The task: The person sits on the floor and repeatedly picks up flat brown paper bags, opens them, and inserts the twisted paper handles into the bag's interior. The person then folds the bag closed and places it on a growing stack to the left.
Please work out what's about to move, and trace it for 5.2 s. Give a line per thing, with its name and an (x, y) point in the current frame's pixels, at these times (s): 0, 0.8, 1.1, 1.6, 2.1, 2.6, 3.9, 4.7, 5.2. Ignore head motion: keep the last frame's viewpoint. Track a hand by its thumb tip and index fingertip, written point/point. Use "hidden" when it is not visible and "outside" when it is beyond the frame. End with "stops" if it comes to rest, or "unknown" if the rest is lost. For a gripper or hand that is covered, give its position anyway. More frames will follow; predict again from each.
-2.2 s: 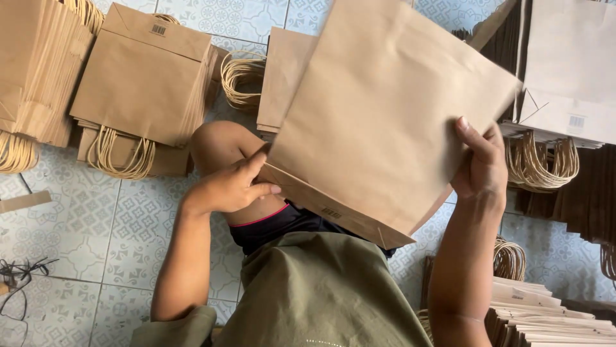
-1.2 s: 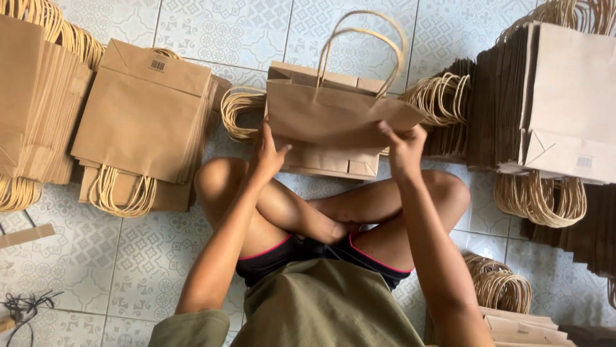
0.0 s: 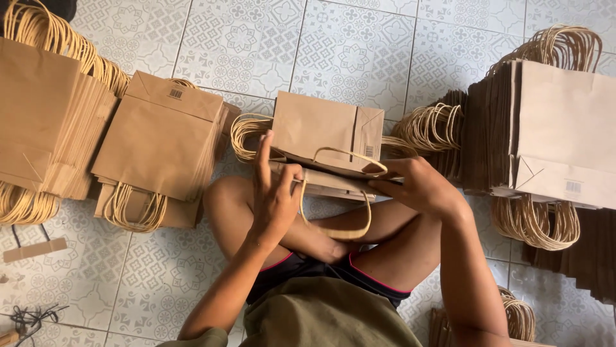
brown paper bag with twisted handles: (332, 173) (348, 234) (346, 241) (337, 262) (347, 248) (339, 192) (337, 128) (321, 136) (324, 213)
left hand: (305, 171)/(295, 177) (319, 261)/(344, 253) (308, 287)/(334, 283) (296, 317)/(325, 311) (324, 287)/(346, 301) (295, 221)/(259, 189) (297, 171)/(284, 157) (302, 197)/(289, 182) (202, 161)/(225, 155)
right hand: (374, 188)/(368, 174) (358, 224)/(365, 220) (393, 216)/(387, 205) (397, 244)/(386, 229) (384, 230)/(377, 216) (370, 175)/(372, 164) (369, 172)/(383, 156) (362, 208)/(366, 193) (386, 224)/(387, 208)

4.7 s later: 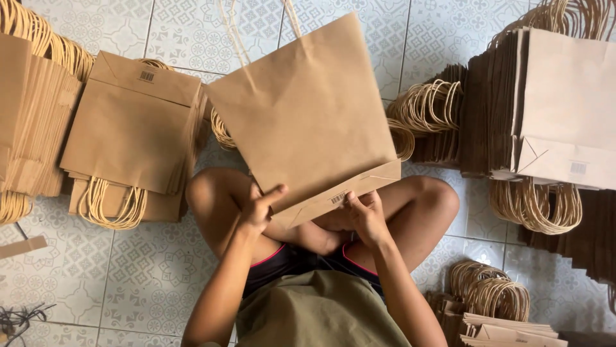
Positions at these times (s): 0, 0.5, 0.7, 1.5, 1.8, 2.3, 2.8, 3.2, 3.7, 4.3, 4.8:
brown paper bag with twisted handles: (308, 120) (313, 201) (324, 192) (319, 126) stops
brown paper bag with twisted handles: (132, 122) (132, 122) (132, 122) (132, 122) (132, 122) (132, 122) (132, 122) (132, 122) (137, 137) (104, 79) (347, 121)
left hand: (289, 187)/(275, 171) (180, 152)/(206, 144) (211, 155)/(222, 147) (261, 125)/(247, 113) (266, 132)/(256, 120) (280, 139)/(277, 117) (269, 140)/(261, 120) (133, 199)/(123, 191) (122, 222)/(114, 220) (164, 224)/(170, 216) (307, 212)/(267, 165)
right hand: (352, 195)/(356, 180) (377, 212)/(379, 194) (383, 194)/(392, 174) (362, 136)/(379, 124) (358, 138)/(377, 125) (312, 147)/(330, 117) (327, 149)/(341, 124) (214, 107)/(208, 97) (178, 110)/(176, 80) (171, 104)/(176, 88) (324, 206)/(326, 191)

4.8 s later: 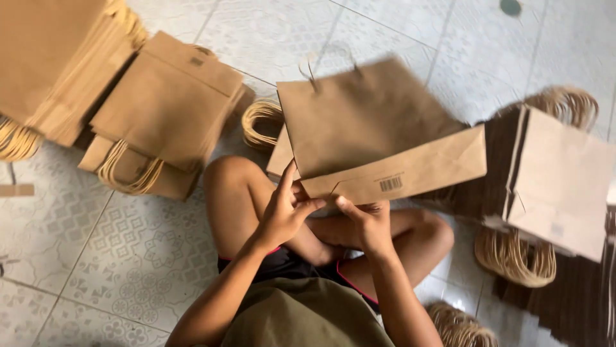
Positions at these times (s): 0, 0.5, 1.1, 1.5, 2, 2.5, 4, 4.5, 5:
brown paper bag with twisted handles: (371, 135) (362, 159) (372, 156) (392, 122) (357, 147) (369, 146) (369, 177) (365, 177) (362, 182)
left hand: (326, 202)/(298, 153) (313, 208)/(300, 155) (295, 186)/(310, 151) (318, 153)/(321, 133) (317, 148)/(307, 107) (354, 138)/(353, 131) (354, 202)/(362, 197) (329, 211)/(365, 198) (329, 207)/(359, 200)
right hand: (338, 203)/(343, 189) (415, 212)/(420, 196) (455, 159)/(435, 150) (450, 127)/(458, 112) (406, 142)/(425, 138) (434, 145)/(423, 136) (428, 140)/(428, 129) (447, 143)/(439, 126) (444, 150)/(435, 137)

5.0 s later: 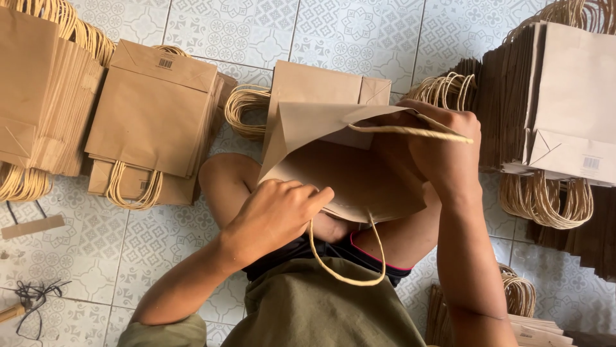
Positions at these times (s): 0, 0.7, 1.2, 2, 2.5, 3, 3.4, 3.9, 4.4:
brown paper bag with twisted handles: (345, 162) (346, 136) (346, 111) (327, 176) (333, 162) (317, 99) (330, 150) (345, 122) (332, 111)
left hand: (298, 202)/(329, 190) (314, 163)/(302, 158) (299, 142)/(267, 107) (285, 128)/(289, 129) (289, 144)/(289, 139) (312, 161)/(304, 151) (194, 124)/(220, 104) (217, 109)/(223, 100) (271, 109)/(264, 99)
right hand: (411, 118)/(397, 106) (388, 105)/(396, 92) (390, 147)/(409, 121) (367, 145)/(364, 136) (376, 139)/(371, 133) (357, 159)/(364, 150) (389, 173)/(399, 152) (406, 135)/(426, 112) (377, 128)/(395, 116)

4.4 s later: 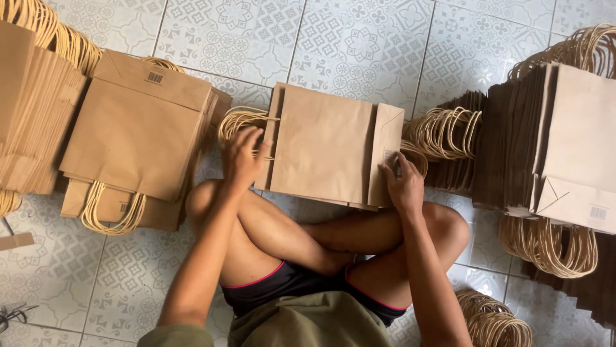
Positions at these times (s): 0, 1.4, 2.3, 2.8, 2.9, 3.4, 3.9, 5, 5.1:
brown paper bag with twisted handles: (335, 147) (352, 153) stops
brown paper bag with twisted handles: (137, 125) (137, 125) (137, 125) (137, 125) (141, 143) (182, 89) (395, 117) (335, 161) (335, 163)
left hand: (271, 142)/(264, 131) (283, 152)/(274, 134) (136, 230)/(131, 218) (145, 231)/(132, 219) (145, 232)/(127, 226) (72, 230)/(3, 242) (293, 187)/(279, 146) (295, 213)/(272, 183) (294, 214)/(272, 183)
right hand: (380, 166)/(399, 154) (359, 177)/(372, 150) (184, 117)/(182, 83) (190, 117)/(187, 88) (183, 119)/(185, 95) (282, 173)/(286, 138) (421, 206)/(429, 189) (397, 215)/(396, 208) (401, 208)/(394, 205)

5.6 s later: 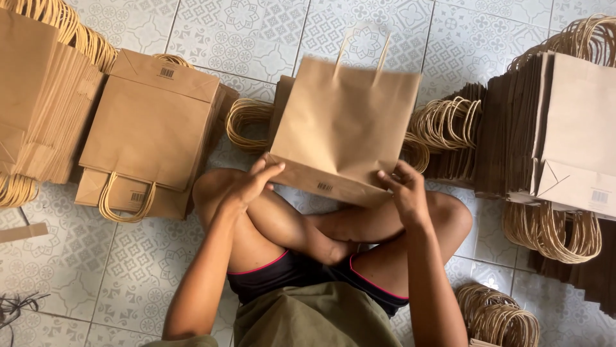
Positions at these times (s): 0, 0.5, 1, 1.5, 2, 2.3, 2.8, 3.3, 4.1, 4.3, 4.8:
brown paper bag with twisted handles: (342, 130) (364, 122) (350, 155) (350, 164) (343, 177) (336, 177) (335, 180) (343, 184) (367, 192) (378, 200) (373, 207)
left hand: (289, 165)/(274, 156) (295, 172)/(278, 129) (318, 161)/(276, 135) (314, 162)/(302, 164) (306, 169)/(299, 170) (306, 169)/(296, 168) (309, 171)/(297, 173) (327, 187)/(329, 184) (324, 237)/(325, 231) (316, 240)/(326, 238) (319, 256)/(324, 256)
right hand: (377, 175)/(381, 160) (400, 155)/(411, 144) (388, 165)/(397, 152) (429, 167)/(408, 140) (400, 183)/(397, 162) (401, 167)/(395, 157) (408, 161)/(391, 158) (391, 169)/(393, 149) (438, 117)/(438, 111) (431, 112)/(448, 128) (433, 120)/(435, 128)

